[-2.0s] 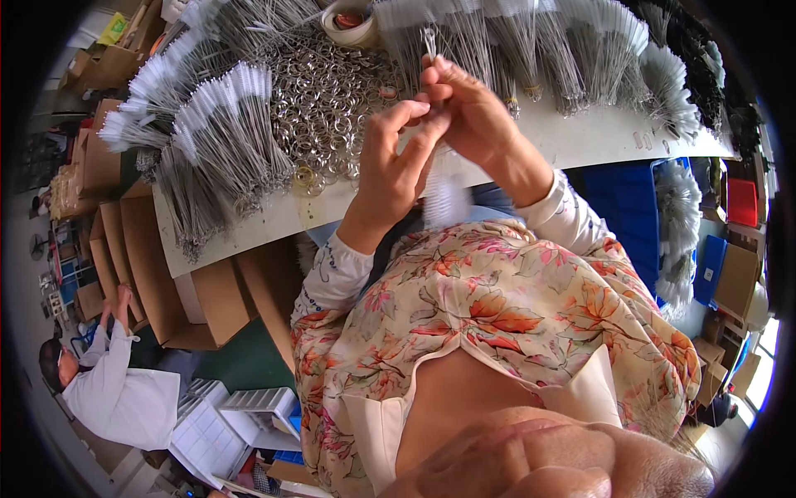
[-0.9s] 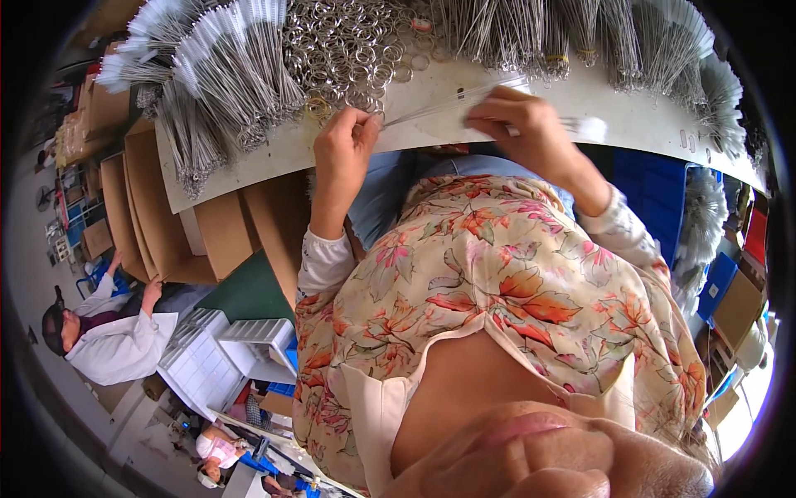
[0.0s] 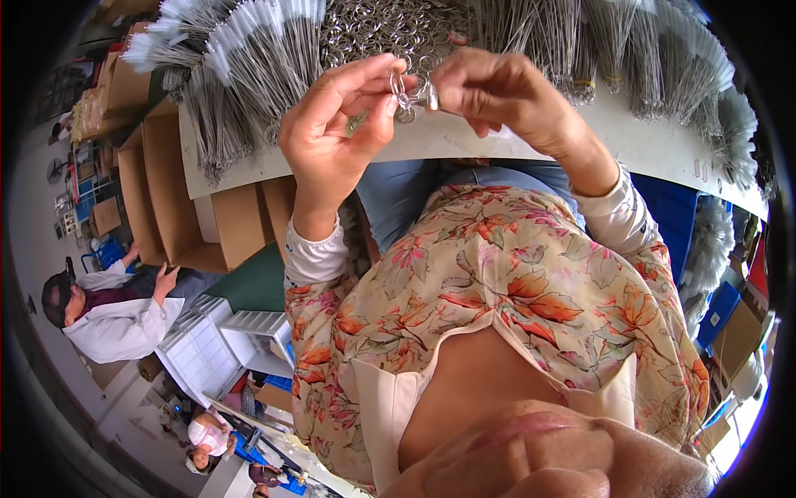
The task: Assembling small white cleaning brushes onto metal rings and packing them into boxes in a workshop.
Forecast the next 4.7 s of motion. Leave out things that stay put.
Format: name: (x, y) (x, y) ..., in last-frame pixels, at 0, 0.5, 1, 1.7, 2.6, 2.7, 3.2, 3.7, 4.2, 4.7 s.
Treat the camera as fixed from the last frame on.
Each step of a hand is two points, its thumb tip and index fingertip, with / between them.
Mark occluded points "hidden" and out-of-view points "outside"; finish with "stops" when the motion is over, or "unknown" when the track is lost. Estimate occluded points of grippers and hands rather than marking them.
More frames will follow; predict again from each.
set of white brushes on a metal ring: (417, 102) (435, 98) (422, 129) (276, 248) (327, 257) (352, 255) (378, 247) hidden hidden hidden
bunch of white wire brushes: (438, 100) (444, 100) (422, 129) (276, 248) (327, 257) (352, 255) (378, 247) hidden hidden hidden
left hand: (395, 96)/(398, 69) (390, 69)/(400, 26) (391, 85)/(401, 71) (206, 231)/(222, 211) (327, 227)/(329, 224) (358, 217)/(358, 214) (398, 221)/(395, 221) (311, 237)/(312, 233) outside outside
right hand: (443, 99)/(433, 101) (434, 90)/(424, 79) (447, 90)/(435, 86) (271, 216)/(266, 209) (331, 167)/(329, 163) (334, 169)/(333, 168) (343, 170)/(341, 173) (340, 188)/(343, 186) outside outside

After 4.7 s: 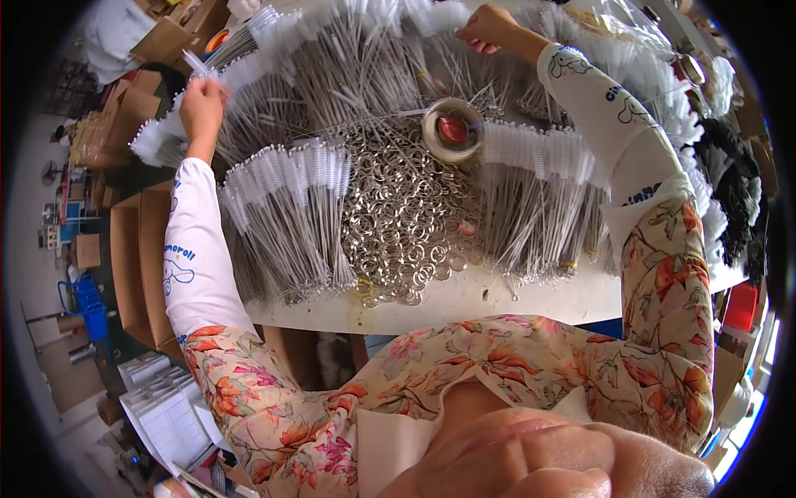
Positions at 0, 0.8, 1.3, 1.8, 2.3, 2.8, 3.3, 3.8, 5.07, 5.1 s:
set of white brushes on a metal ring: (199, 70) (331, 38) (210, 10) (180, 178) (263, 218) (448, 303) (626, 266) (567, 315) (526, 320) (528, 320)
left hand: (217, 80)/(216, 84) (339, 59)/(336, 65) (232, 22)/(234, 20) (190, 200)/(213, 187) (295, 229)/(320, 219) (490, 258)/(492, 253) (488, 317)/(492, 300) (480, 300)/(485, 295) (448, 317)/(458, 301) (445, 322)/(456, 304)
right hand: (461, 36)/(471, 44) (582, 45)/(584, 45) (540, 50)/(544, 51) (654, 77)/(665, 76) (701, 44)/(694, 45) (553, 248)/(524, 232) (560, 283)/(565, 281) (528, 309)/(527, 310) (471, 336)/(469, 332) (472, 337)/(469, 335)

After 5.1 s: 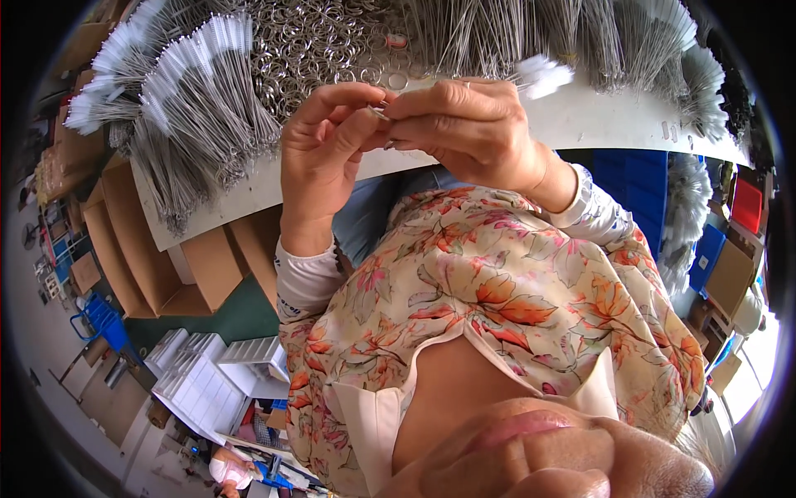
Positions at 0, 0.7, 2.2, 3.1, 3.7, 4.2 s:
set of white brushes on a metal ring: (483, 95) (372, 122) (373, 134) stops
left hand: (361, 115)/(371, 90) (357, 136)/(333, 105) (347, 131)/(322, 106) (349, 136)/(335, 103) stops
right hand: (411, 135)/(401, 127) (375, 120)/(365, 131) (375, 141)/(376, 150) (371, 127)/(366, 122) (378, 131)/(372, 132) (370, 124)/(365, 133)

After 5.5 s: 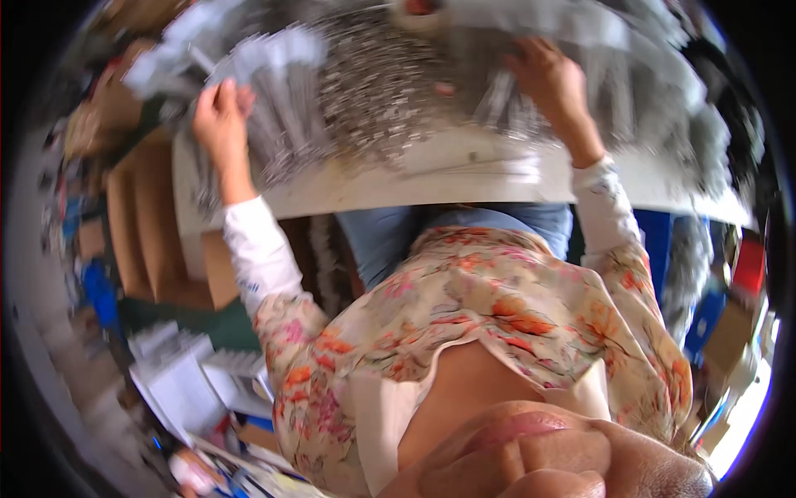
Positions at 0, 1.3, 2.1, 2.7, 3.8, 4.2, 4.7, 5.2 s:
set of white brushes on a metal ring: (479, 167) (479, 167) (479, 167) (479, 167) (479, 167) (479, 167) (484, 169) (431, 168)
bunch of white wire brushes: hidden (614, 36) (677, 104) (632, 9) (469, 164) (615, 185) (476, 176) (445, 175)
left hand: (229, 81)/(233, 84) (203, 147)/(205, 153) (177, 125)/(178, 122) (432, 70)/(443, 49) (463, 185)/(452, 111) (445, 177)/(433, 159) (396, 157)/(390, 155) (416, 163)/(422, 141)
right hand: (511, 55)/(518, 44) (612, 55)/(613, 54) (676, 104)/(678, 107) (612, 36)/(589, 12) (468, 163)/(459, 173) (559, 174)/(555, 171) (427, 181)/(424, 176) (441, 171)/(433, 178)

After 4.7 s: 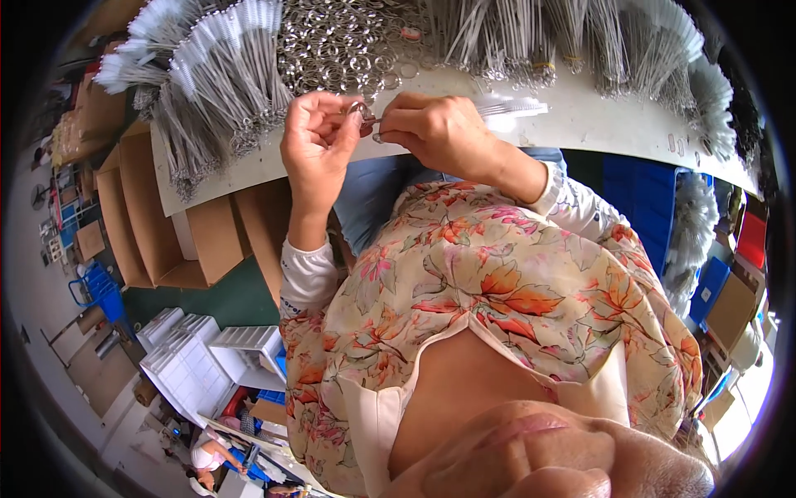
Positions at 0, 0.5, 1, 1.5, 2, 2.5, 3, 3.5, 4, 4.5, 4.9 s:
set of white brushes on a metal ring: (460, 113) (388, 114) (379, 103) (393, 112) (394, 98) (304, 221) (237, 279) (328, 262) (385, 252) (356, 288) (373, 244)
bunch of white wire brushes: (454, 123) (409, 122) (384, 106) (398, 112) (394, 98) (301, 225) (234, 286) (328, 262) (386, 252) (357, 288) (375, 243)
left hand: (357, 110)/(349, 108) (371, 111)/(374, 84) (336, 87)/(333, 50) (345, 81)/(351, 40) (333, 64)/(349, 54) (259, 220)/(268, 209) (201, 287)/(211, 276) (339, 224)/(341, 223) (389, 221)/(392, 225) (358, 253)/(354, 252) (392, 223)/(395, 225)
right hand: (396, 133)/(392, 129) (402, 118)/(395, 127) (372, 90)/(364, 90) (391, 70)/(374, 58) (404, 80)/(394, 72) (279, 195)/(278, 189) (249, 238)/(240, 229) (311, 168)/(309, 169) (351, 169)/(353, 173) (352, 168)/(359, 168) (344, 174)/(351, 174)

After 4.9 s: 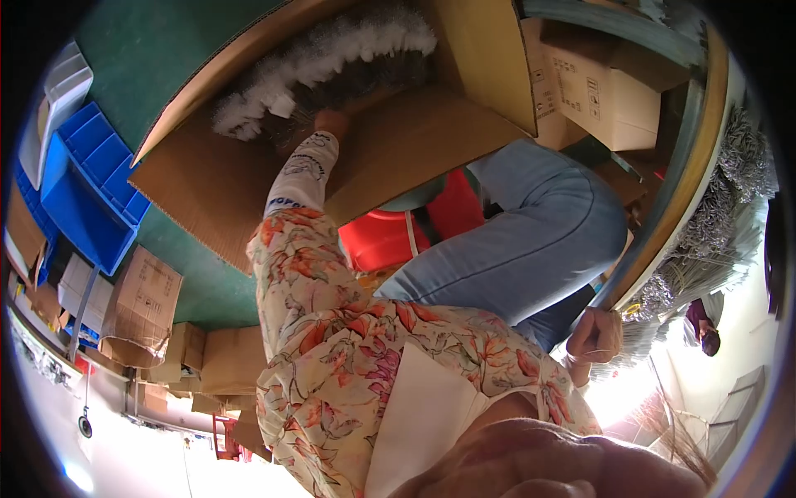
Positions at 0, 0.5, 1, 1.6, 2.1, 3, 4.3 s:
open cardboard box of brushes: (338, 106) (338, 106) (322, 79) (219, 185) (212, 247) (177, 112) (261, 112)
left hand: (339, 124)/(334, 126) (280, 123)/(268, 114) (281, 160)/(277, 159) (235, 250)/(232, 248) (260, 273)/(253, 274) (234, 27)/(239, 32) (309, 133)/(298, 125)
right hand: (593, 308)/(590, 309) (589, 266)/(588, 273) (583, 194)/(587, 202) (584, 181)/(589, 185) (591, 186)/(594, 189) (594, 213)/(596, 215) (589, 239)/(593, 241)

